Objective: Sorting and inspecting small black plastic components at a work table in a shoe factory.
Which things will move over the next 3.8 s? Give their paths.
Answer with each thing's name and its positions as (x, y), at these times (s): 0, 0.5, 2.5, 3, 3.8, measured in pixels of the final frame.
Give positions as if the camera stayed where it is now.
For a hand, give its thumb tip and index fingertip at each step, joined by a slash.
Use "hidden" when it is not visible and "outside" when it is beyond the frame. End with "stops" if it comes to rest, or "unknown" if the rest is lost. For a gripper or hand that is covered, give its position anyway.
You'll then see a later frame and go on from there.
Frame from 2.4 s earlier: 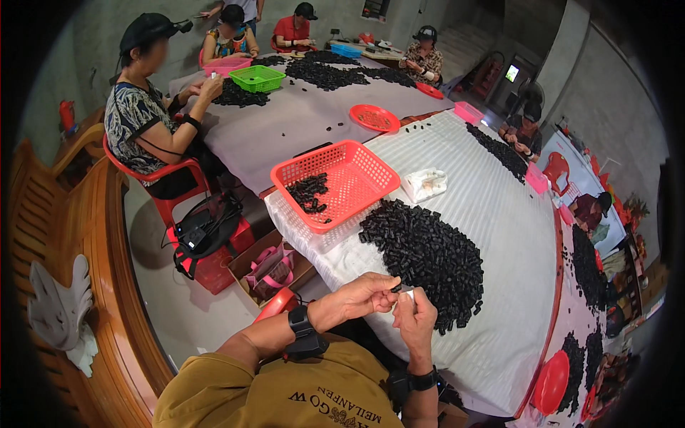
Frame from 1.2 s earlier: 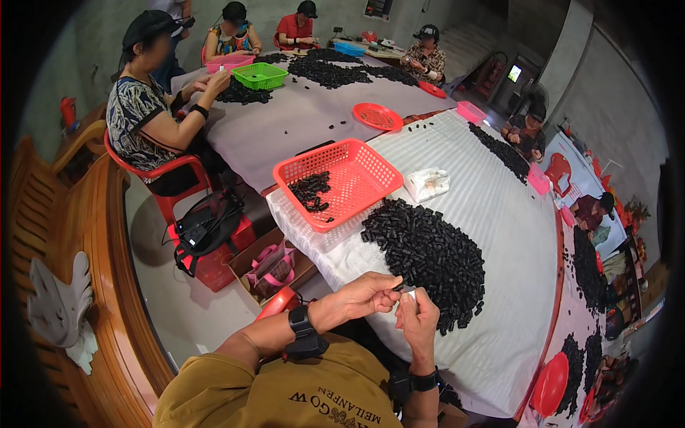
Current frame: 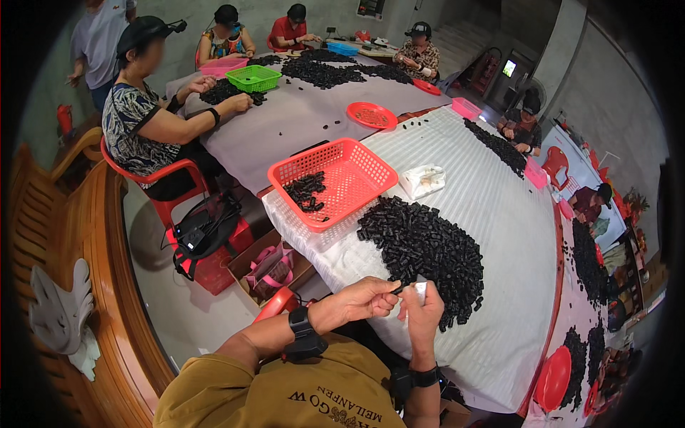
white-wrapped trimming blade: (421, 289) (427, 287) (419, 293) (407, 294) (406, 295)
left hand: (396, 280)/(399, 291) (369, 231)/(367, 240) (396, 283)/(405, 291) (394, 276)/(394, 288) (396, 282)/(395, 293)
right hand: (408, 286)/(411, 295) (417, 285)/(414, 292) (402, 292)/(404, 287) (404, 291)/(400, 301) (401, 296)/(399, 308)

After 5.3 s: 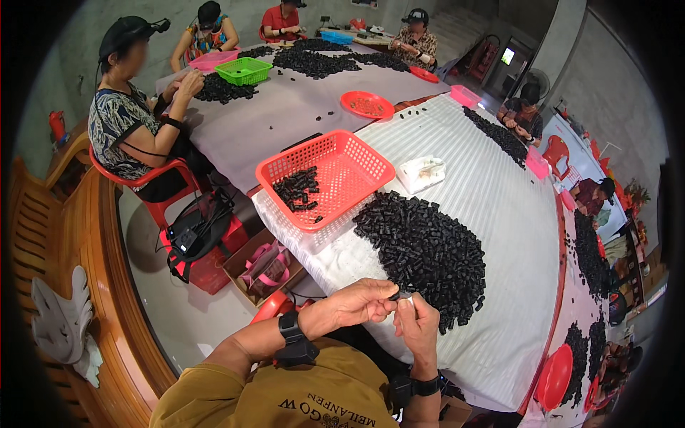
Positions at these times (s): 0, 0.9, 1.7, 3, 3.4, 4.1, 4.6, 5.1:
white-wrapped trimming blade: (407, 300) (408, 299) (404, 299) (432, 292) (429, 294) (418, 297) (418, 295) (417, 301)
small black plastic component: hidden hidden hidden hidden hidden hidden (389, 284) (404, 295)
left hand: (395, 283)/(393, 295) (395, 285)/(395, 298) (393, 283)/(392, 296) (349, 223)/(346, 230) (351, 219)/(347, 216) (375, 243)/(372, 238) (387, 274)/(387, 285) (397, 289)/(398, 297)
right hand: (402, 301)/(402, 314) (401, 301)/(402, 314) (400, 300)/(396, 310) (419, 290)/(418, 302) (416, 292)/(415, 301) (406, 295)/(406, 302) (401, 297)/(405, 298) (398, 301)/(405, 289)

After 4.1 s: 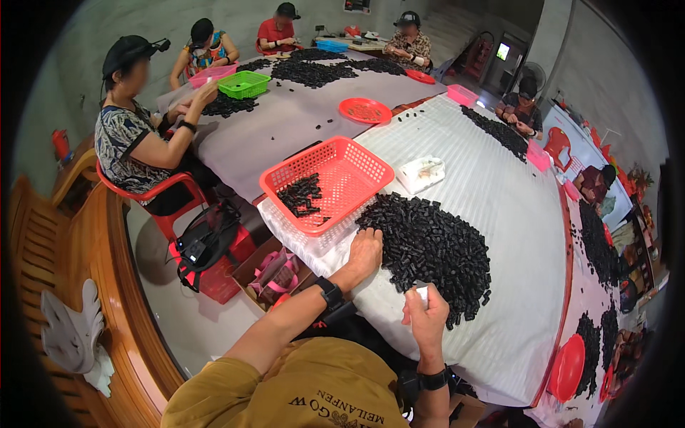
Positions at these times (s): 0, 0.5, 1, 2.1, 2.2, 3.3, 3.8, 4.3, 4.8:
small black plastic component: hidden (392, 281) (408, 291) (405, 292) (406, 292) (403, 289) (403, 293) (398, 289) (396, 291)
left hand: (380, 244)/(376, 239) (390, 271)/(391, 282) (400, 285)/(402, 294) (399, 293)/(403, 290) (398, 291)/(402, 286) (397, 284)/(405, 289) (399, 286)/(403, 296) (396, 279)/(398, 292) (396, 282)/(398, 293)

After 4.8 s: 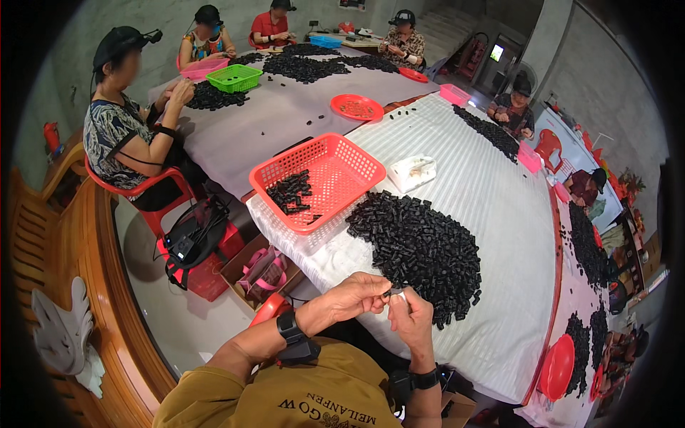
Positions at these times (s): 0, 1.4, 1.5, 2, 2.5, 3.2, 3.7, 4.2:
left hand: (387, 282)/(389, 293) (387, 280)/(390, 291) (388, 281)/(390, 291) (389, 281)/(390, 291) (388, 280)/(390, 292) (387, 278)/(391, 290) (387, 281)/(389, 291) (318, 185)/(311, 179)

